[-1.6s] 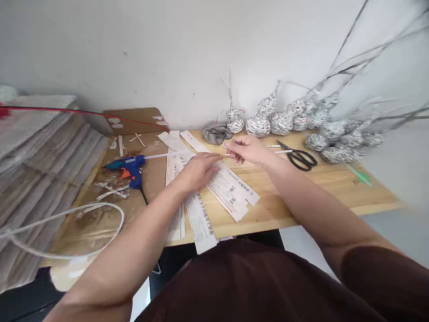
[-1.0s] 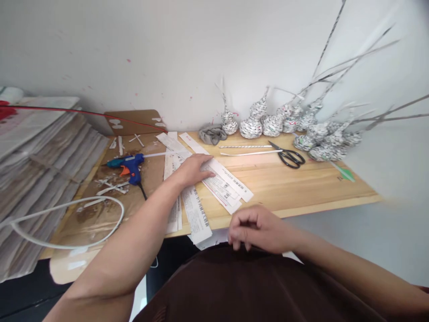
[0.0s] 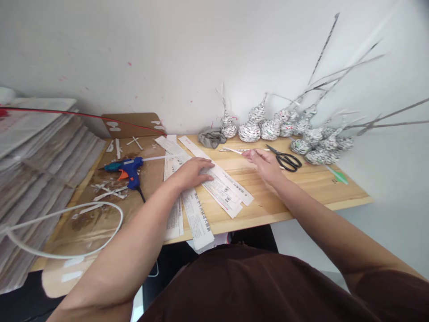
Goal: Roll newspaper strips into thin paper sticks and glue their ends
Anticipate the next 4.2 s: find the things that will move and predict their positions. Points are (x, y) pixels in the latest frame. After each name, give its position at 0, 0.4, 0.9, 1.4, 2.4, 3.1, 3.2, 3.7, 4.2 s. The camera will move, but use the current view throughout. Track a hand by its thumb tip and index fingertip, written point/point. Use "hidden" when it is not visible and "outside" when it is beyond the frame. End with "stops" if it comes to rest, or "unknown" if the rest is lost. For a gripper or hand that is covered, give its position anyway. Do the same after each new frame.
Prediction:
newspaper strip with red lettering: (219, 171) (219, 171) (218, 167) (220, 168) (212, 153) (213, 170) (211, 162) (210, 159) (213, 159)
white rolled paper stick: (247, 155) (261, 157) stops
left hand: (214, 178)/(215, 165) (214, 176)/(215, 166) (213, 172)/(209, 170) (214, 170)/(208, 167) (213, 155)/(203, 161) (213, 152)/(210, 158) (210, 150)/(208, 158) (211, 152)/(211, 156) (207, 147)/(207, 155)
right hand: (248, 151)/(243, 155) (257, 217)/(261, 232) (235, 183)/(241, 186) (239, 172)/(240, 179) (217, 154)/(213, 149) (212, 159)/(223, 165) (211, 160)/(218, 166) (208, 165)/(211, 170) (221, 147)/(221, 155)

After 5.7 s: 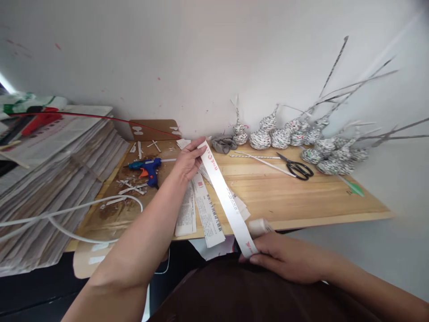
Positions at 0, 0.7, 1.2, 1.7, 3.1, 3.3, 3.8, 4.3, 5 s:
crumpled grey cloth: (224, 144) (224, 144) (224, 144) (223, 142) (214, 142) stops
left hand: (206, 148)/(204, 138) (217, 155)/(216, 150) (218, 157)/(213, 145) (208, 146)/(217, 154) (218, 154)/(221, 156) (224, 157)/(227, 159) (231, 163)/(232, 165) stops

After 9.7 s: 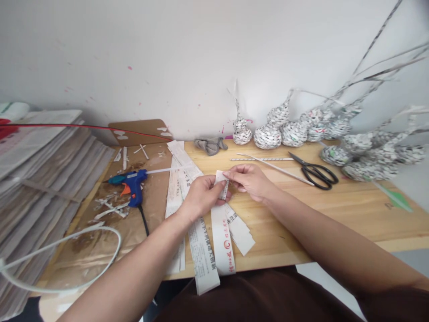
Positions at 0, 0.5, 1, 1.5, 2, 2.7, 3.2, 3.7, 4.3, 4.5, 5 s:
right hand: (223, 173)/(227, 179) (226, 168)/(231, 179) (224, 174)/(228, 179) (226, 176)/(226, 178) (222, 177)/(230, 179) (230, 164)/(224, 171) (225, 175)/(222, 179) (227, 173)/(223, 177) (225, 173)/(225, 179) (223, 173)/(226, 178) (222, 175)/(231, 180)

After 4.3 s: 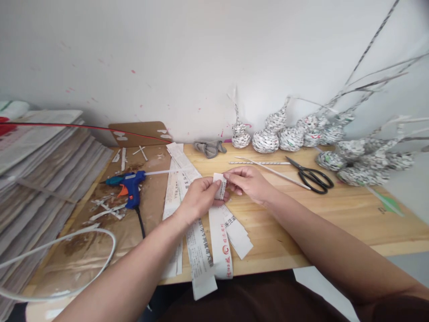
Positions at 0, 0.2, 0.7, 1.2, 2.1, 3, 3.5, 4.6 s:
left hand: (227, 181)/(228, 191) (227, 181)/(227, 192) (228, 182)/(230, 191) (222, 176)/(224, 185) (220, 172)/(223, 181) (226, 178)/(227, 186) (226, 182)/(228, 193) (228, 181)/(231, 192)
right hand: (223, 175)/(223, 182) (222, 175)/(224, 181) (221, 178)/(229, 183) (223, 157)/(218, 154) (214, 145)/(214, 149) (227, 179)/(223, 180) (226, 182)/(224, 182) (226, 177)/(226, 184)

